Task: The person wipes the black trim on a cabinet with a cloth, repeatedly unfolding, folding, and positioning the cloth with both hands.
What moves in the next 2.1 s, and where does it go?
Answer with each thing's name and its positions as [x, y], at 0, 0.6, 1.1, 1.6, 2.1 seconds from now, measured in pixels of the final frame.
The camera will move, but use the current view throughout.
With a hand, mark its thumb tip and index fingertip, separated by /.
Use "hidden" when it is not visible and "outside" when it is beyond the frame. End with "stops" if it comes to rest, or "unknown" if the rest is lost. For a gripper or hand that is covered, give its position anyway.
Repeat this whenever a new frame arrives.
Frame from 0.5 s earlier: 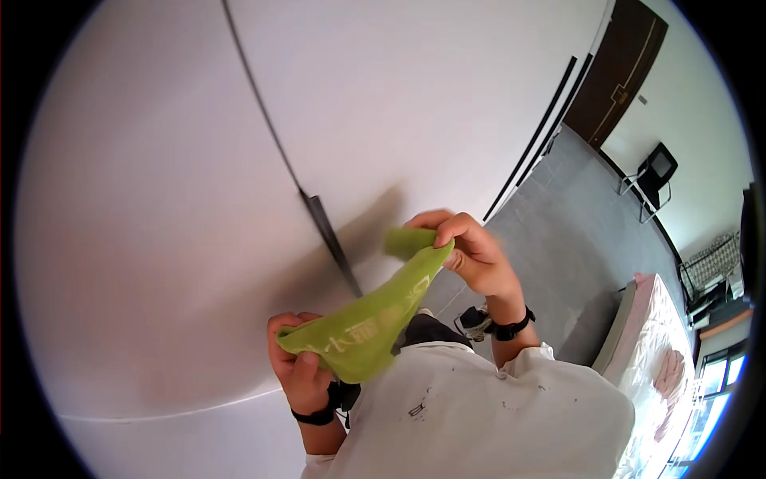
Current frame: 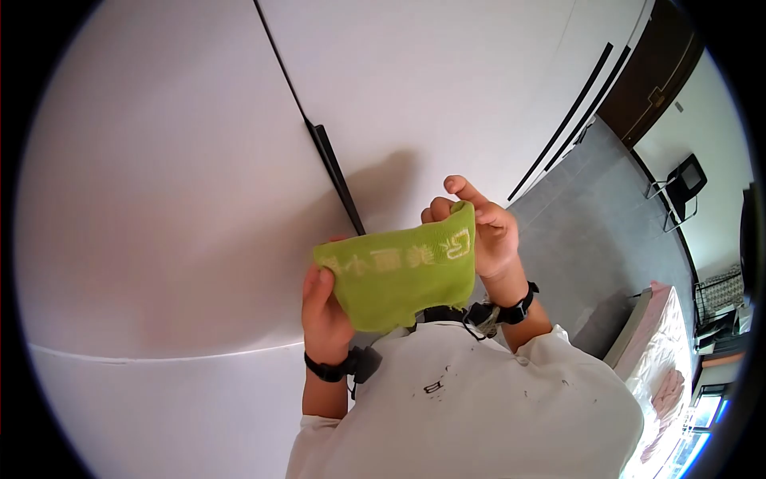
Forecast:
green cloth with printed lettering: [400, 273] [407, 289] [402, 293] [400, 297] [416, 302]
left hand: [323, 269]/[343, 240] [358, 273]/[380, 254] [341, 279]/[359, 251] [343, 321]/[351, 286] [369, 291]/[355, 263]
right hand: [475, 221]/[453, 185] [429, 239]/[411, 225] [448, 280]/[435, 227] [433, 254]/[427, 212] [442, 273]/[413, 235]

